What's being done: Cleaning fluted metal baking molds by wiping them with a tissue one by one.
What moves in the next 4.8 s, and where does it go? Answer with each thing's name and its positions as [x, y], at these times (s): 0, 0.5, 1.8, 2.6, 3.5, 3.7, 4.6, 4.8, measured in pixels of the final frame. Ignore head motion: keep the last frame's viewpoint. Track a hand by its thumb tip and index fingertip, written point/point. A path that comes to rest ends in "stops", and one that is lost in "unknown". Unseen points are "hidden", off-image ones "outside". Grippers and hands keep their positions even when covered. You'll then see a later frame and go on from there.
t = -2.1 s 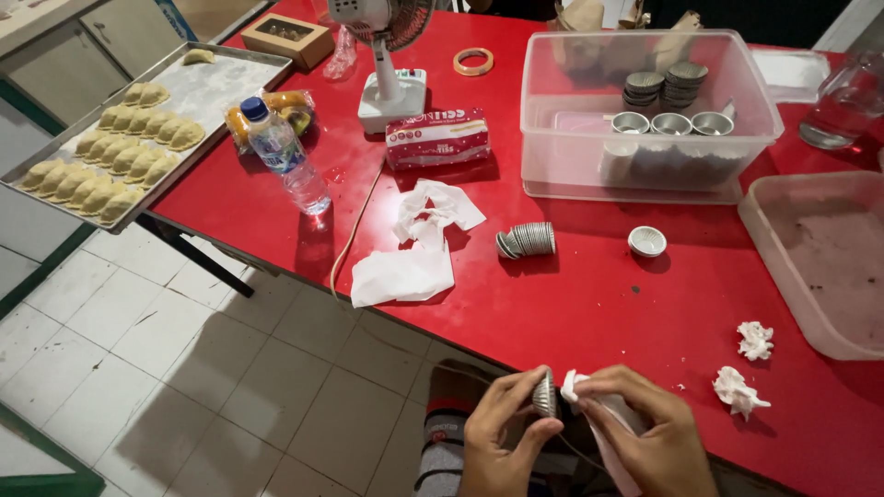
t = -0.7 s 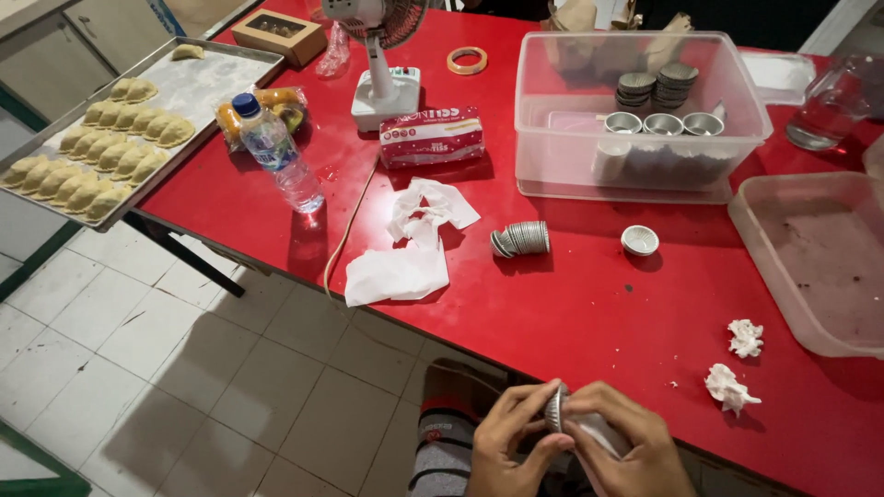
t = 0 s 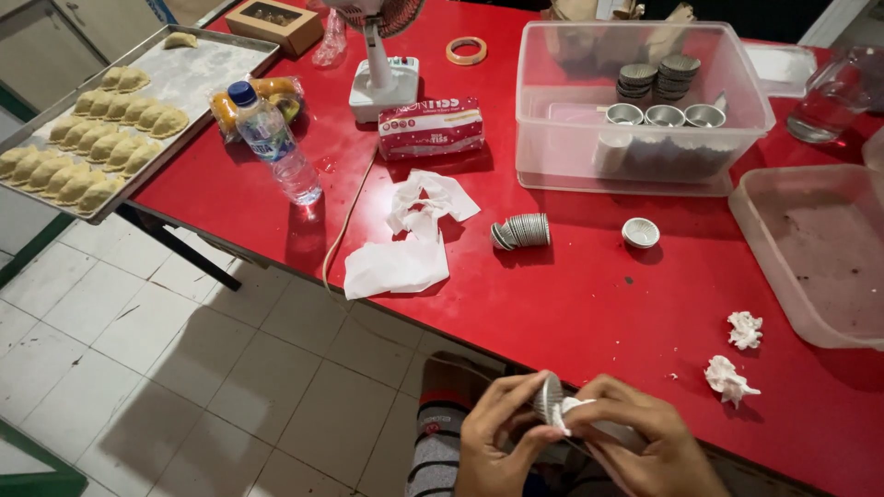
fluted metal baking mold: [548, 399] [530, 390] [461, 363] [540, 384] [698, 356] [719, 361] [625, 307] [638, 308]
white tissue: [587, 420] [586, 428] [407, 331] [568, 334] outside outside [687, 303] [725, 269]
left hand: [556, 419]/[543, 369] [543, 408]/[531, 365] [469, 389]/[466, 338] [552, 409]/[543, 358] [712, 387]/[692, 325] [731, 400]/[709, 326] [633, 326]/[616, 284] [650, 328]/[630, 285]
right hand: [572, 430]/[564, 430] [583, 436]/[574, 432] [471, 386]/[469, 380] [567, 379]/[565, 370] [741, 371]/[737, 373] [739, 377]/[728, 376] [653, 330]/[652, 304] [676, 328]/[682, 298]

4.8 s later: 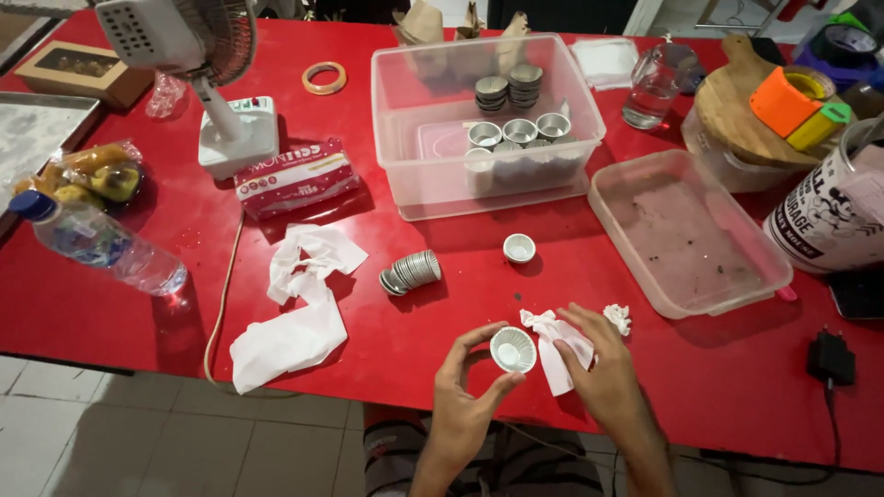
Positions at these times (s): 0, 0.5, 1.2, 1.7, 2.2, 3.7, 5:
fluted metal baking mold: [512, 351] [552, 356] [556, 358] [560, 348] [570, 341] [538, 276] [519, 248]
left hand: [525, 370]/[502, 328] [559, 377]/[542, 329] [560, 379]/[546, 326] [560, 372]/[544, 323] [534, 339]/[542, 329] [540, 297]/[528, 256] [522, 265]/[508, 232]
right hand: [557, 342]/[558, 312] [559, 384]/[560, 330] [556, 385]/[561, 334] [560, 373]/[566, 328] [569, 365]/[580, 314] [541, 296]/[549, 258] [527, 268]/[529, 237]

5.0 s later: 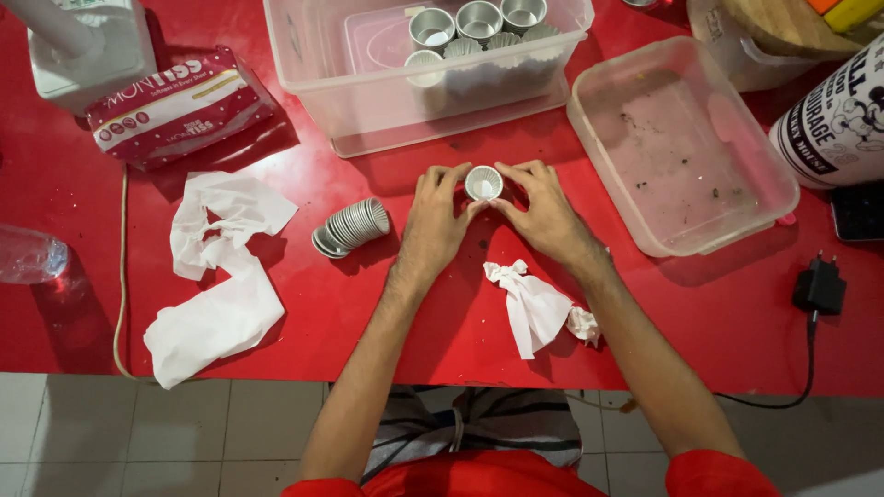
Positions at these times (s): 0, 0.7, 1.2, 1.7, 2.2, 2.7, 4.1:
white tissue: [529, 306] [529, 306] [529, 306] [529, 306] [493, 334] [433, 420] [460, 471]
fluted metal baking mold: hidden [378, 218] [379, 215] [417, 311] [406, 338] [433, 352] [449, 369]
left hand: [487, 206]/[469, 166] [398, 248]/[371, 192] [398, 236]/[375, 198] [436, 330]/[406, 278] [412, 355]/[405, 319] [427, 362]/[447, 343] [437, 378]/[458, 367]
right hand: [494, 207]/[496, 168] [506, 321]/[502, 282] [519, 405]/[509, 375] [531, 332]/[534, 282] [498, 299]/[499, 273] [437, 356]/[439, 342] [455, 391]/[455, 386]

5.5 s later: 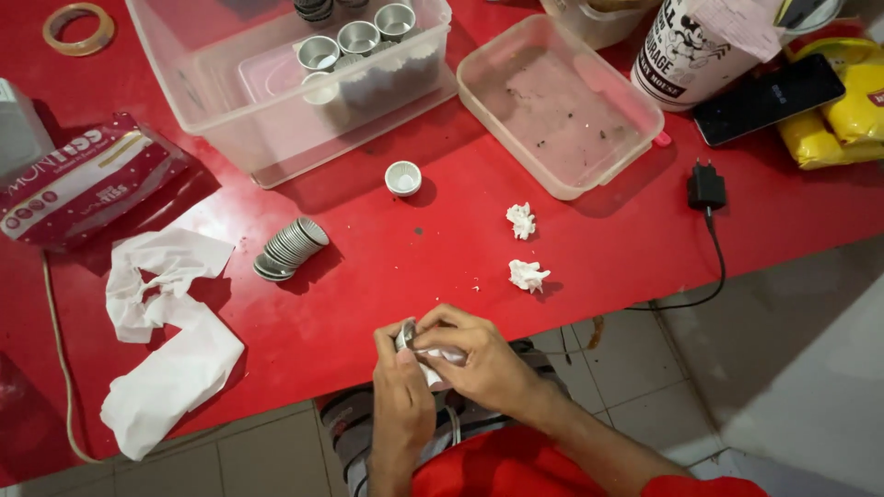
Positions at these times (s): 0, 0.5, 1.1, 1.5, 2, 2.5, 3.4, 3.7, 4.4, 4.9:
white tissue: [439, 363] [451, 381] [445, 369] [437, 369] [444, 360] [448, 361] [455, 358] [449, 350] [466, 372] [478, 372]
fluted metal baking mold: [406, 335] [406, 346] [408, 347] [410, 345] [410, 345] [414, 347] [431, 354] [418, 352] [433, 357] [433, 362]
left hand: [402, 347]/[416, 335] [395, 356]/[411, 329] [403, 362]/[421, 336] [406, 362]/[425, 338] [407, 362]/[421, 339] [415, 361]/[419, 336] [434, 377]/[435, 344] [422, 367]/[419, 332] [444, 377]/[421, 329] [446, 380]/[419, 333]
right hand: [416, 356]/[407, 352] [421, 376]/[418, 372] [420, 364]/[417, 362] [425, 364]/[413, 362] [416, 358]/[411, 349] [433, 358]/[421, 348] [437, 345]/[431, 338] [442, 338]/[426, 327] [449, 366]/[449, 365] [460, 373]/[454, 367]

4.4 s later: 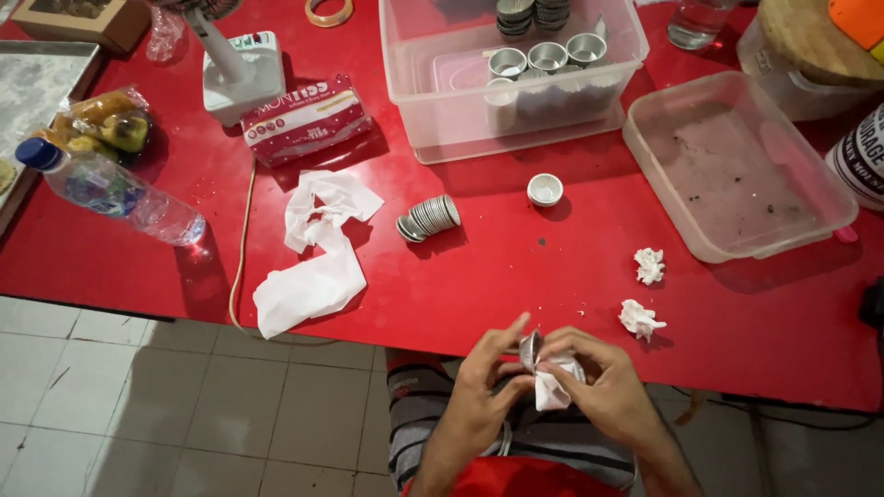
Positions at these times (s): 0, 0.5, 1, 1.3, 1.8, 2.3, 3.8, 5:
white tissue: [554, 380] [573, 380] [555, 380] [558, 371] [551, 366] [553, 393] [515, 379] [531, 374]
fluted metal baking mold: [530, 352] [528, 357] [527, 362] [528, 365] [527, 365] [506, 354] [496, 356] [503, 347]
left hand: [534, 374]/[529, 323] [535, 378]/[524, 326] [527, 383]/[526, 331] [531, 386]/[527, 334] [527, 389]/[520, 333] [512, 377]/[500, 325] [499, 380]/[492, 332] [510, 374]/[501, 324]
right hand: [540, 367]/[540, 366] [555, 374]/[553, 366] [527, 371]/[527, 370] [535, 372]/[535, 367] [530, 354]/[530, 347] [531, 382]/[532, 379] [498, 369]/[492, 355] [513, 363]/[505, 361]

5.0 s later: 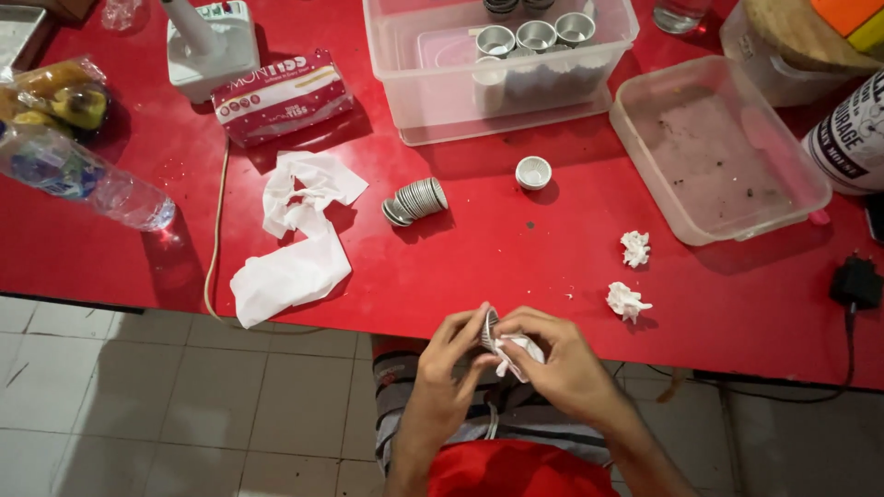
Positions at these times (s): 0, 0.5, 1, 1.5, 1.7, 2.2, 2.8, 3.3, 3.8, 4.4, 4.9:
white tissue: [518, 355] [527, 359] [527, 342] [517, 345] [529, 343] [508, 349] [522, 343] [588, 257] [512, 341] [509, 347] [518, 355]
fluted metal baking mold: [490, 329] [497, 329] [504, 335] [490, 323] [490, 325] [490, 330] [475, 316] [470, 313] [485, 317] [487, 324] [480, 321]
left hand: [497, 355]/[488, 305] [500, 355]/[494, 308] [505, 355]/[496, 308] [495, 347]/[488, 303] [494, 347]/[485, 304] [488, 351]/[483, 307] [480, 338]/[464, 297] [476, 332]/[460, 293] [491, 341]/[482, 297] [491, 347]/[479, 301] [482, 341]/[474, 299]
right hand: [499, 345]/[492, 342] [513, 345]/[500, 344] [506, 333]/[499, 332] [500, 333]/[492, 331] [508, 328]/[499, 328] [498, 339]/[490, 334] [507, 330]/[498, 332] [588, 247]/[581, 234] [495, 332]/[486, 331] [494, 342]/[489, 336] [503, 341]/[494, 339]

